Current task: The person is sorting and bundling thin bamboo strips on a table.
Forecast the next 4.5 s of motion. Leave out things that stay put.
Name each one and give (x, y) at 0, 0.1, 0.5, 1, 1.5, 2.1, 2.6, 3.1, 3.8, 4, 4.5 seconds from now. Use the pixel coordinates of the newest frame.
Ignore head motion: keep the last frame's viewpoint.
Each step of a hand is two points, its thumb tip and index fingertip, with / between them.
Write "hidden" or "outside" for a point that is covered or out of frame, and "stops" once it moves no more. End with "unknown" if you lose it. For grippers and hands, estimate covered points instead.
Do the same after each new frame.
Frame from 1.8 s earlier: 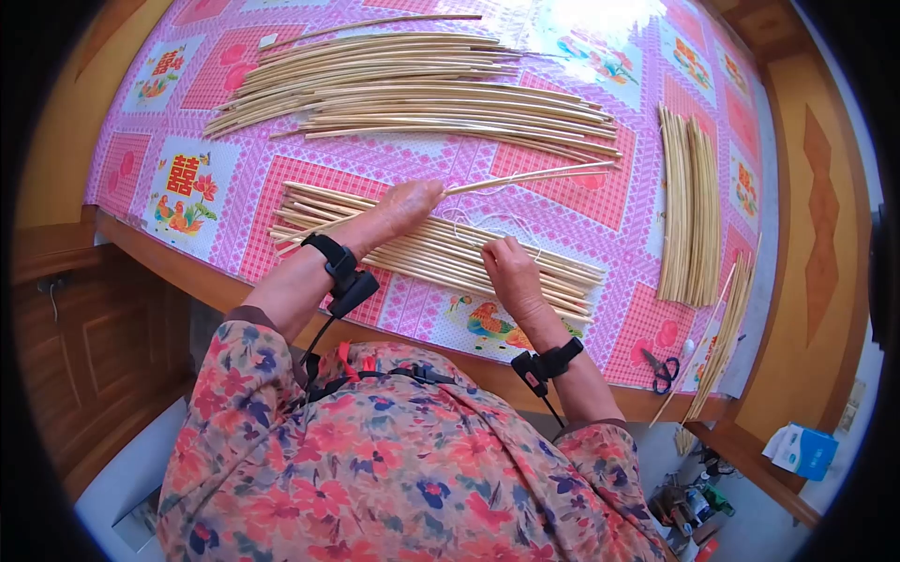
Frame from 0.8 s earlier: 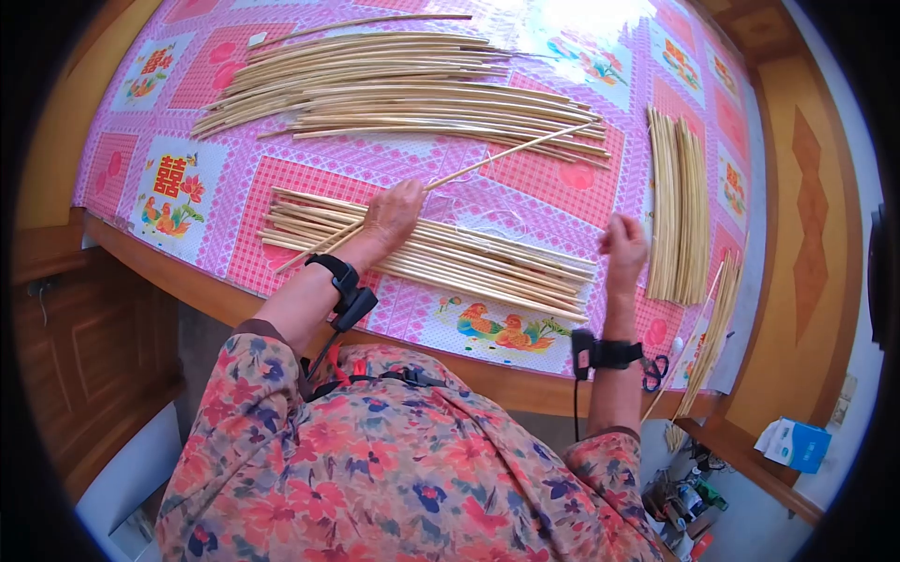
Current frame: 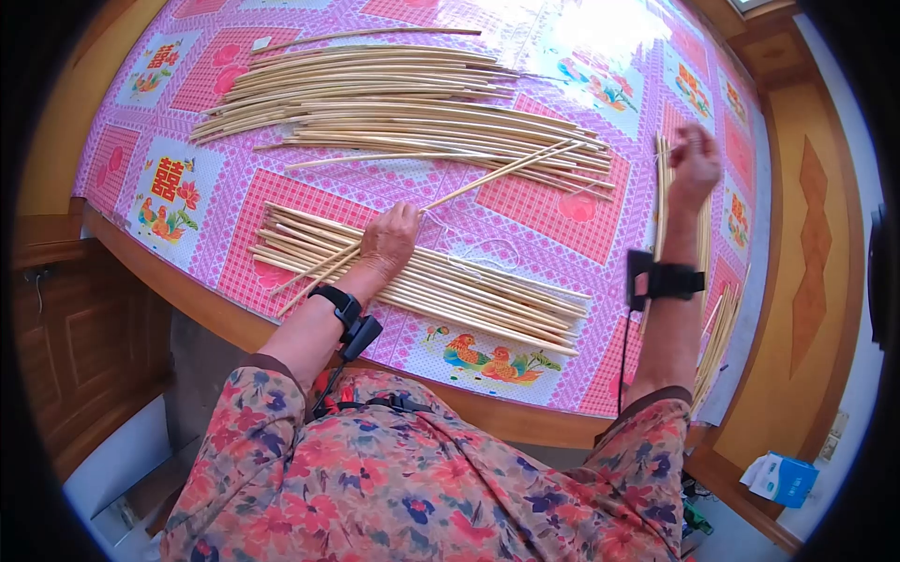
pair of thin bamboo strips: (422, 211) (423, 208) (421, 210) (419, 212) (419, 213) (420, 210) (420, 211) (421, 211) (464, 231) (471, 236) (512, 252)
white string: (492, 242) (491, 240) (482, 244) (467, 252) (491, 253) (500, 250) (494, 254) (493, 255) (501, 246) (505, 244) (540, 235)
left hand: (418, 215)/(410, 216) (419, 214)/(411, 215) (417, 215)/(410, 216) (417, 216)/(410, 217) (417, 215)/(409, 218) (417, 212)/(410, 215) (418, 214)/(410, 215) (420, 215)/(412, 215) (463, 232)/(456, 232) (469, 239)/(464, 236) (507, 255)/(507, 251)
right hand: (692, 123)/(688, 120) (733, 109)/(729, 105) (546, 204)/(543, 198) (490, 260)/(491, 257) (537, 245)/(537, 236) (476, 267)/(482, 269) (496, 266)/(494, 274) (497, 284)/(504, 273) (513, 275)/(516, 272) (527, 279)/(528, 274) (570, 295)/(574, 290)

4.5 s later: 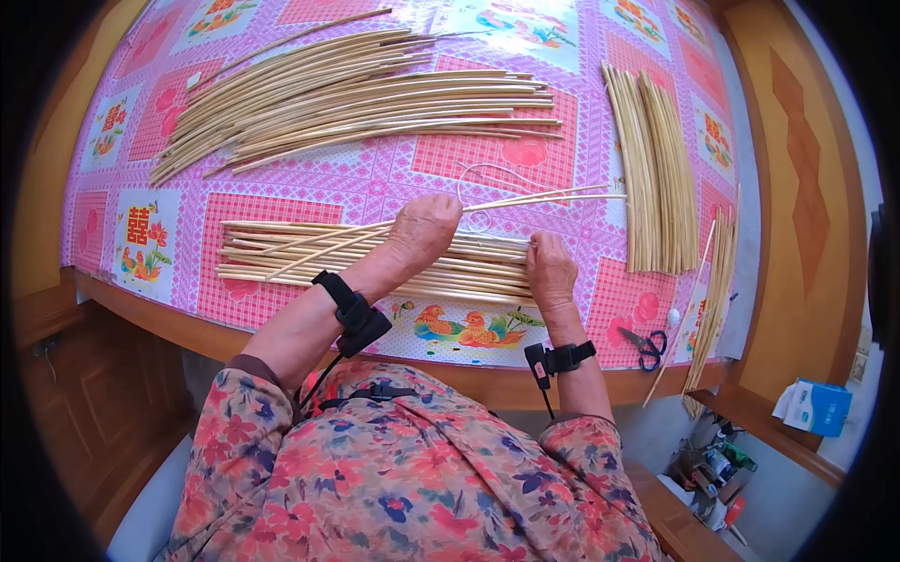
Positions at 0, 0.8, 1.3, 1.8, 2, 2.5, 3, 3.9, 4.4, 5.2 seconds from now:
pair of thin bamboo strips: (456, 211) (488, 217) (514, 216) (471, 152) (401, 116) (360, 183) (355, 185) (377, 201) (390, 215) (375, 212)
white string: (492, 190) (527, 192) (537, 196) (518, 184) (450, 177) (399, 210) (380, 210) (438, 166) (454, 158) (449, 149)
left hand: (451, 214)/(450, 210) (489, 222)/(484, 217) (513, 221)/(513, 217) (482, 155)/(467, 153) (402, 120)/(385, 121) (352, 188)/(340, 187) (358, 187)/(351, 183) (382, 201)/(370, 201) (391, 216)/(381, 213) (377, 208)/(369, 211)
right hand: (534, 244)/(537, 237) (583, 248)/(586, 241) (603, 239)/(606, 234) (581, 198)/(582, 193) (518, 203)/(515, 194) (443, 153)/(435, 137) (372, 186)/(371, 176) (513, 114)/(495, 91) (401, 210)/(405, 201) (509, 84)/(510, 87)

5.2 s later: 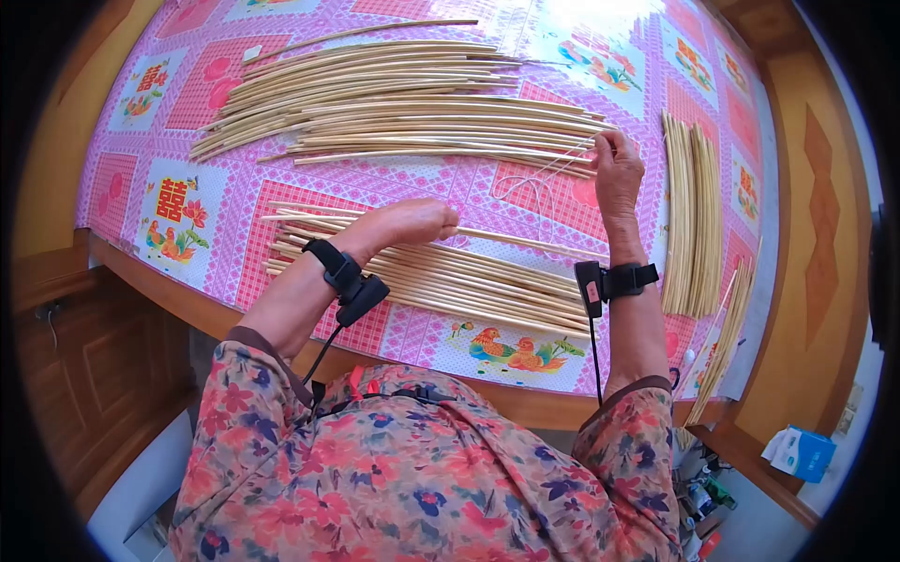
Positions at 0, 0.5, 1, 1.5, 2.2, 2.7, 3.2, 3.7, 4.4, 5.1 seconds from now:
left hand: (457, 230)/(445, 230) (460, 239)/(449, 238) (460, 235)/(449, 232) (452, 235)/(440, 233) (451, 233)/(461, 216) (446, 249)/(458, 227) (462, 274)/(456, 225) (459, 272)/(455, 224) (447, 274)/(439, 224) (447, 272)/(437, 226)
right hand: (601, 134)/(601, 137) (475, 229)/(469, 216) (478, 205)/(483, 203) (482, 196)/(484, 199) (471, 189)/(476, 189) (463, 180)/(465, 185) (470, 190)/(474, 188) (473, 204)/(475, 201) (476, 204)/(477, 202) (562, 227)/(565, 225)

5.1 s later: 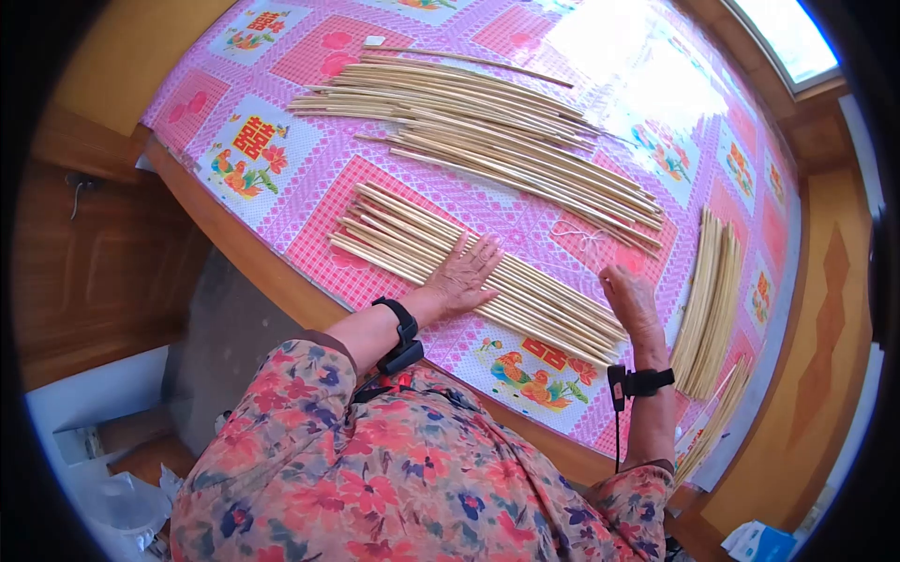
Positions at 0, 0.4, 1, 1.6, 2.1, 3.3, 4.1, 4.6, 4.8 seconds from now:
white string: (588, 246) (597, 263) (585, 253) (615, 297) (670, 309) (642, 308) (607, 231) (668, 328) (645, 294)
right hand: (604, 276)/(606, 276) (653, 291)/(656, 290) (607, 232)/(614, 239) (715, 236)/(711, 235) (830, 310)/(830, 307) (686, 314)/(687, 318) (851, 306)/(850, 303) unknown

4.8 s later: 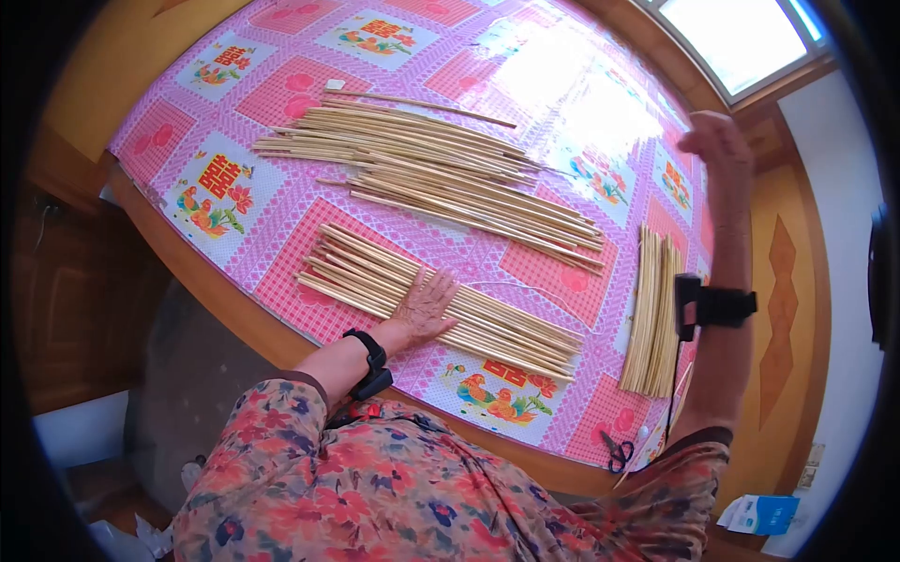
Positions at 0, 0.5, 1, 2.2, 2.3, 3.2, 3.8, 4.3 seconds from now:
white string: (591, 302) (531, 249) (579, 243) (529, 284) stops
thin bamboo strip: hidden hidden (472, 225) (473, 231) (469, 229) (455, 224) (437, 244) (441, 238)
left hand: (456, 319)/(456, 280) (461, 316)/(456, 277) (455, 219)/(468, 206) (454, 224)/(461, 217) (453, 224)/(459, 217) (446, 205)/(456, 212) (447, 232)/(455, 241) (447, 223)/(457, 229)
right hand: (698, 122)/(691, 113) (499, 271)/(504, 270) (628, 245)/(627, 237) (543, 257)/(540, 249) (538, 252)/(536, 245) (532, 245)/(535, 242) (537, 228)/(538, 226) (536, 236)/(541, 234)

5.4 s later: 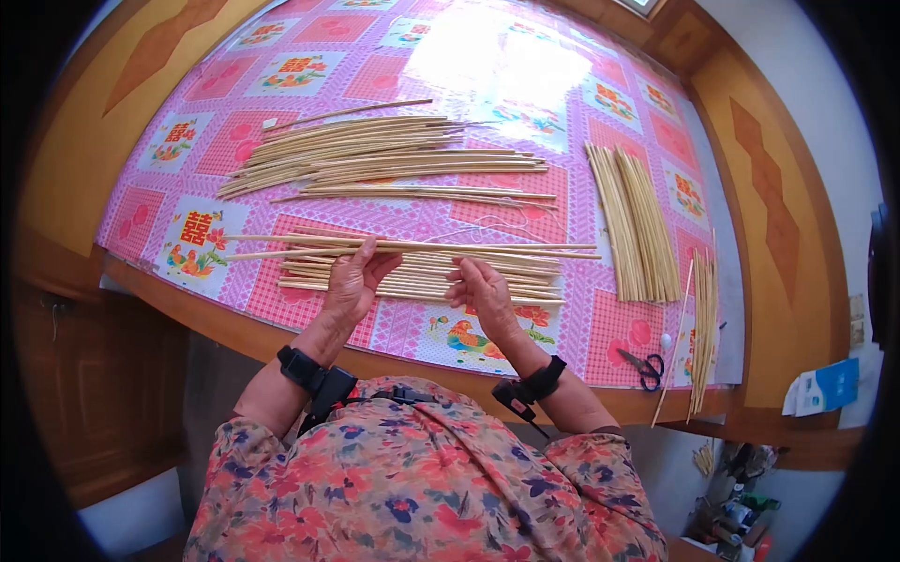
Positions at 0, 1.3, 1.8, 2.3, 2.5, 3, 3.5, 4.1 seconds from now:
thin bamboo strip: (408, 249) (388, 255) (373, 264) (381, 254) (382, 236) (388, 210) (377, 225) (391, 238)
thin bamboo strip: (411, 243) (389, 247) (366, 251) (360, 237) (408, 137) (414, 195) (382, 213) (399, 232)
left hand: (370, 238)/(380, 237) (359, 243)/(370, 238) (377, 251)/(389, 251) (425, 268)/(436, 265) (410, 233)/(426, 230) (374, 198)/(393, 185) (353, 211)/(363, 207) (358, 227)/(365, 228)
right hand: (464, 261)/(452, 258) (496, 261)/(480, 257) (439, 290)/(435, 304) (365, 238)/(370, 228) (431, 145)/(432, 143) (501, 187)/(491, 186) (458, 225)/(444, 243) (490, 229)/(485, 228)

